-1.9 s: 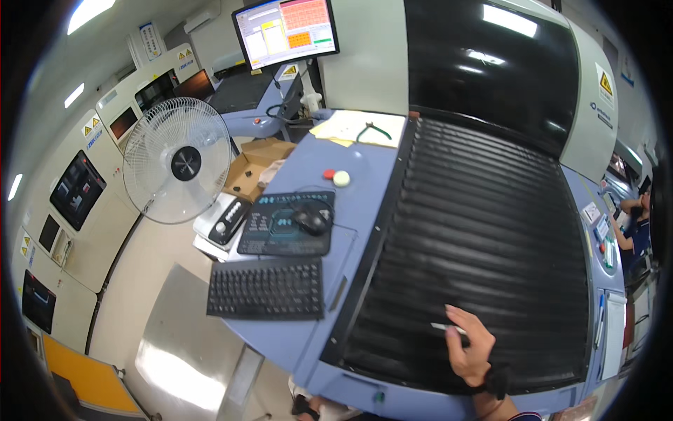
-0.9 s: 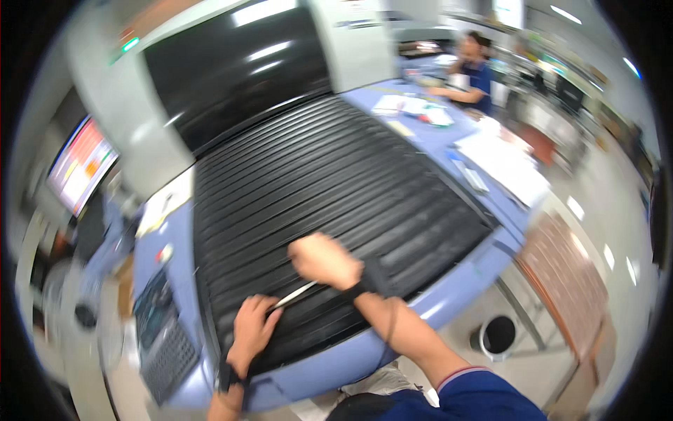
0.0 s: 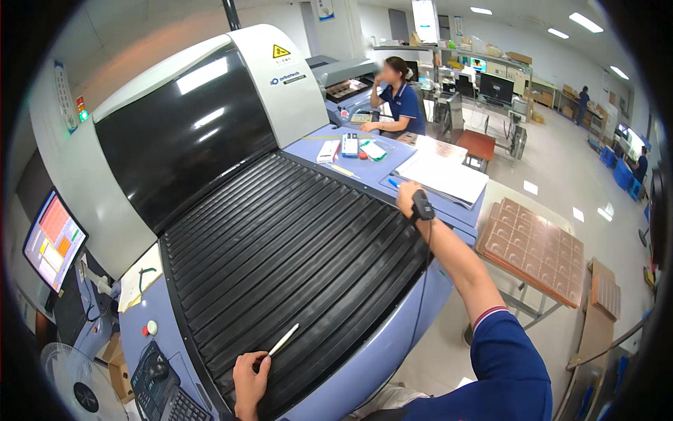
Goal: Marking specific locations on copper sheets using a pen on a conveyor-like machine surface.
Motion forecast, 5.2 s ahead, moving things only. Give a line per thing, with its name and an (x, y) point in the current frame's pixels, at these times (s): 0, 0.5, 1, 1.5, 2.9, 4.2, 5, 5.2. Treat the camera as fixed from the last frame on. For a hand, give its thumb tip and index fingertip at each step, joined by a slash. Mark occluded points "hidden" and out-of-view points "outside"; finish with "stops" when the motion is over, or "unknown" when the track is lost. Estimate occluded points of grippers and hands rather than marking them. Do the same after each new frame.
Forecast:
white pen with blue cap: (402, 188) (347, 191) (282, 314) (281, 346) (286, 349) (274, 360) (254, 332) (257, 333)
slim white pen-like tool: (282, 341) (281, 342) (286, 339) hidden hidden hidden (298, 331) (300, 332)
left hand: (269, 360)/(265, 355) (272, 355)/(268, 350) (277, 351)/(273, 345) (286, 355)/(277, 345) (272, 341)/(270, 343) (268, 352)/(268, 353) (251, 358)/(248, 357) (253, 359)/(250, 358)
right hand: (401, 198)/(404, 195) (353, 207)/(359, 214) (258, 304)/(255, 301) (270, 331)/(261, 327) (278, 337)/(270, 332) (269, 353)/(261, 344) (252, 361)/(248, 354) (256, 362)/(251, 355)

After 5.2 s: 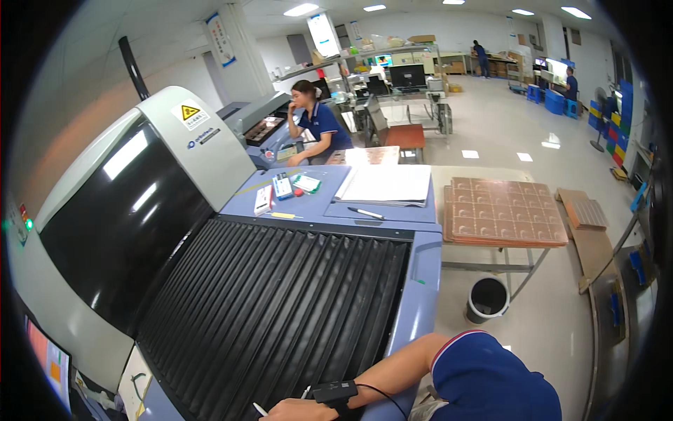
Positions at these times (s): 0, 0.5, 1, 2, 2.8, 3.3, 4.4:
white pen with blue cap: (264, 414) (275, 420) (268, 376) (216, 296) (292, 400) (292, 397) (297, 394)
slim white pen-like tool: (306, 393) (307, 393) hidden hidden hidden hidden (287, 417)
patterned copper sheet: hidden (169, 300) (169, 300) (184, 271) (233, 362) (233, 360) (157, 339)
right hand: outside outside (257, 376)/(255, 362) (195, 283)/(203, 282) (281, 406)/(266, 383) (284, 406)/(271, 383) (279, 399)/(265, 387)

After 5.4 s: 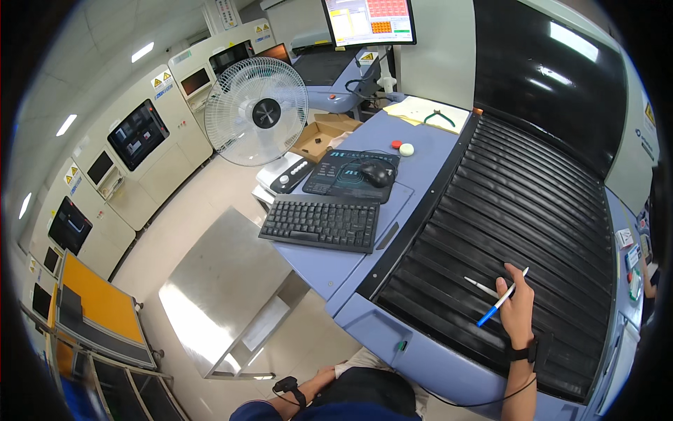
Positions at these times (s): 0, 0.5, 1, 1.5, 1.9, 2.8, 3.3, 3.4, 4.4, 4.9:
white pen with blue cap: (503, 298) (505, 298) (505, 302) (509, 300) (508, 302) (507, 299) (506, 305) (502, 309) (498, 320) (503, 318)
black smartphone: hidden (322, 378) (329, 380) (310, 381) (304, 367) (330, 162) (339, 168) stops
left hand: (344, 368)/(344, 364) (312, 372)/(321, 377) (337, 377)/(334, 376) (318, 389)/(312, 381) (314, 379)/(296, 361) (346, 170)/(322, 167) (463, 221)/(460, 203) (498, 293)/(503, 279) (489, 289)/(493, 279) (489, 283)/(488, 278)
right hand: (500, 280)/(506, 267) (502, 281)/(509, 264) (500, 286)/(506, 272) (504, 280)/(510, 265) (502, 280)/(509, 265) (505, 284)/(515, 268) (503, 286)/(509, 271) (500, 287)/(503, 277) (493, 294)/(493, 285) (498, 291)/(498, 279)

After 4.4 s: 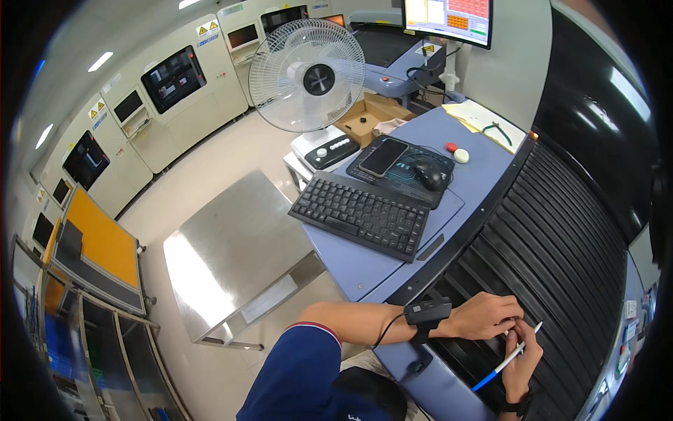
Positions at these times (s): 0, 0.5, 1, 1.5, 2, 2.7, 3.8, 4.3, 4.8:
white pen with blue cap: (508, 359) (513, 357) (520, 355) (518, 357) (516, 358) (516, 358) (546, 336) outside (511, 413)
patterned copper sheet: hidden hidden hidden hidden hidden hidden (542, 271) (482, 267) (399, 280)
left hand: (511, 327)/(517, 318) (513, 321)/(513, 315) (516, 320)/(514, 313) (515, 320)/(515, 312) (516, 320)/(515, 312) (516, 322)/(516, 312) (495, 278)/(493, 252) (485, 350)/(488, 319) (314, 306)/(314, 270)
right hand: (512, 331)/(514, 322) (517, 329)/(519, 317) (522, 325)/(523, 315) (521, 327)/(525, 315) (520, 329)/(524, 316) (520, 329)/(525, 315) (542, 323)/(557, 309) (500, 397)/(530, 367) (499, 393)/(500, 384)

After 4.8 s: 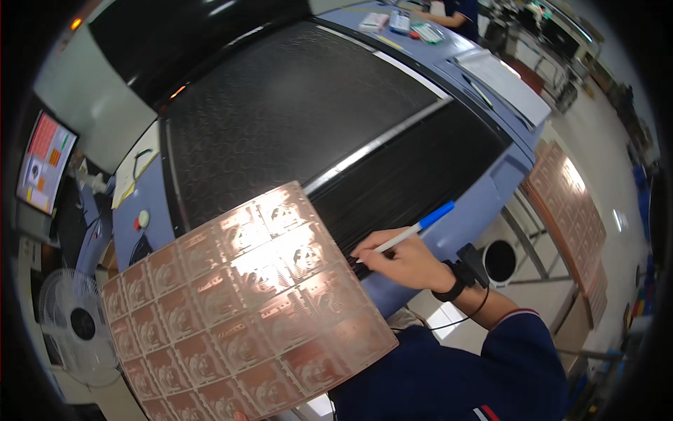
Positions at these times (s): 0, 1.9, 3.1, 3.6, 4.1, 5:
white pen with blue cap: (405, 233) (423, 235) hidden hidden (645, 262) (350, 119)
patterned copper sheet: (242, 316) (251, 322) outside stops
patterned copper sheet: (568, 216) (568, 216) (568, 216) (568, 216) hidden (244, 72)
left hand: (238, 417)/(213, 405) outside (300, 420)/(299, 415) (203, 402)/(210, 387) (191, 366)/(196, 355) (202, 364)/(210, 360)
right hand: (364, 256)/(356, 249) (376, 258)/(378, 257) unknown

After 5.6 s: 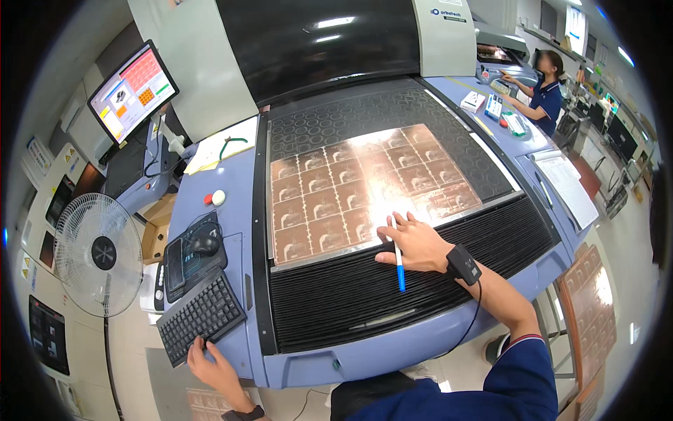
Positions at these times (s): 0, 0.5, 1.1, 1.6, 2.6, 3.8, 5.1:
white pen with blue cap: (397, 255) (341, 282) (335, 296) stops
patterned copper sheet: (363, 193) (368, 177) (368, 177) hidden hidden hidden hidden
left hand: (205, 346)/(197, 341) (307, 267)/(305, 259) (309, 275)/(304, 266) (306, 276)/(300, 267) (307, 277)/(303, 272) stops
right hand: (379, 258)/(381, 229) (324, 269)/(320, 251) (321, 284)/(324, 277) (319, 287)/(321, 279) (322, 292)/(324, 282) (325, 292)/(321, 280) (323, 293)/(315, 276)

